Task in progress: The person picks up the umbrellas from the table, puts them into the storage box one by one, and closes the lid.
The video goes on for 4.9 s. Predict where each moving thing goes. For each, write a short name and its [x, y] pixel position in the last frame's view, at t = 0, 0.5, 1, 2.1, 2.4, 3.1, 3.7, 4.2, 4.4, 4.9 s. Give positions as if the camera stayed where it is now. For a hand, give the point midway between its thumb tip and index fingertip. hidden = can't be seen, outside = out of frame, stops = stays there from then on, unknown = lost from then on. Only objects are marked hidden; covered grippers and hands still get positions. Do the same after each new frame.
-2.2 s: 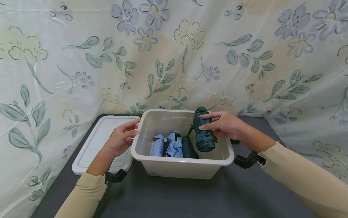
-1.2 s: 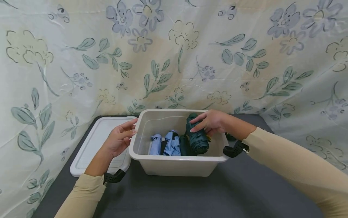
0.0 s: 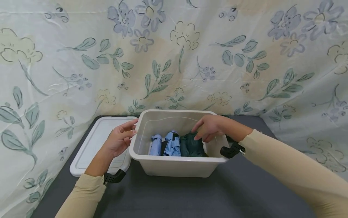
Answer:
right hand: [195, 136] [202, 124] [212, 111] [232, 110] [232, 115] [228, 122] [226, 126] stops

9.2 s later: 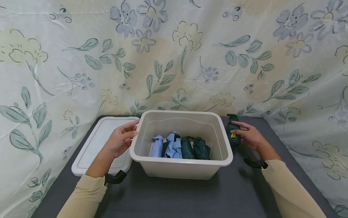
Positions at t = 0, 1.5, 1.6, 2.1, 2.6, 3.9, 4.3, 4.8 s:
dark green folded umbrella with yellow tag: [234, 131] [235, 118] [233, 117] [212, 125] [201, 135] [198, 144] [195, 146] [194, 146]
right hand: [233, 125] [234, 111] [231, 111] [210, 118] [196, 126] [192, 141] [197, 142] [202, 134]

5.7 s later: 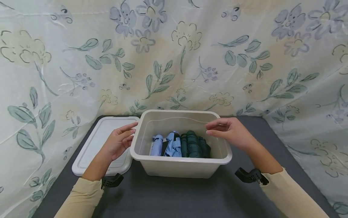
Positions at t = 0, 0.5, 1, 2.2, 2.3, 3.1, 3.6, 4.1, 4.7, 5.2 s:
left hand: [136, 127] [130, 132] [121, 133] [113, 137] [113, 137] [113, 138] [114, 139] [111, 138] [110, 138] [111, 135]
right hand: [209, 131] [216, 132] [221, 145] [223, 166] stops

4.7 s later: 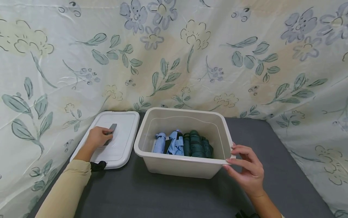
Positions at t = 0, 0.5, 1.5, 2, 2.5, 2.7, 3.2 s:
white box lid with grey handle: [108, 137] [109, 134] [112, 126] [116, 120] [125, 117] [131, 115] [152, 113]
left hand: [113, 134] [114, 131] [114, 124] [117, 118] [125, 112] [131, 111] [151, 112]

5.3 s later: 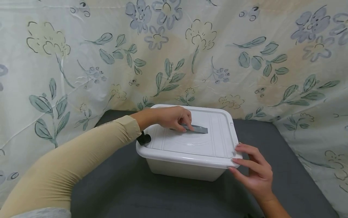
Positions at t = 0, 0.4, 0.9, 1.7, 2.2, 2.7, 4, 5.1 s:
left hand: [190, 132] [191, 132] [190, 133] [190, 132] [185, 130] [166, 124] [160, 118] [160, 118]

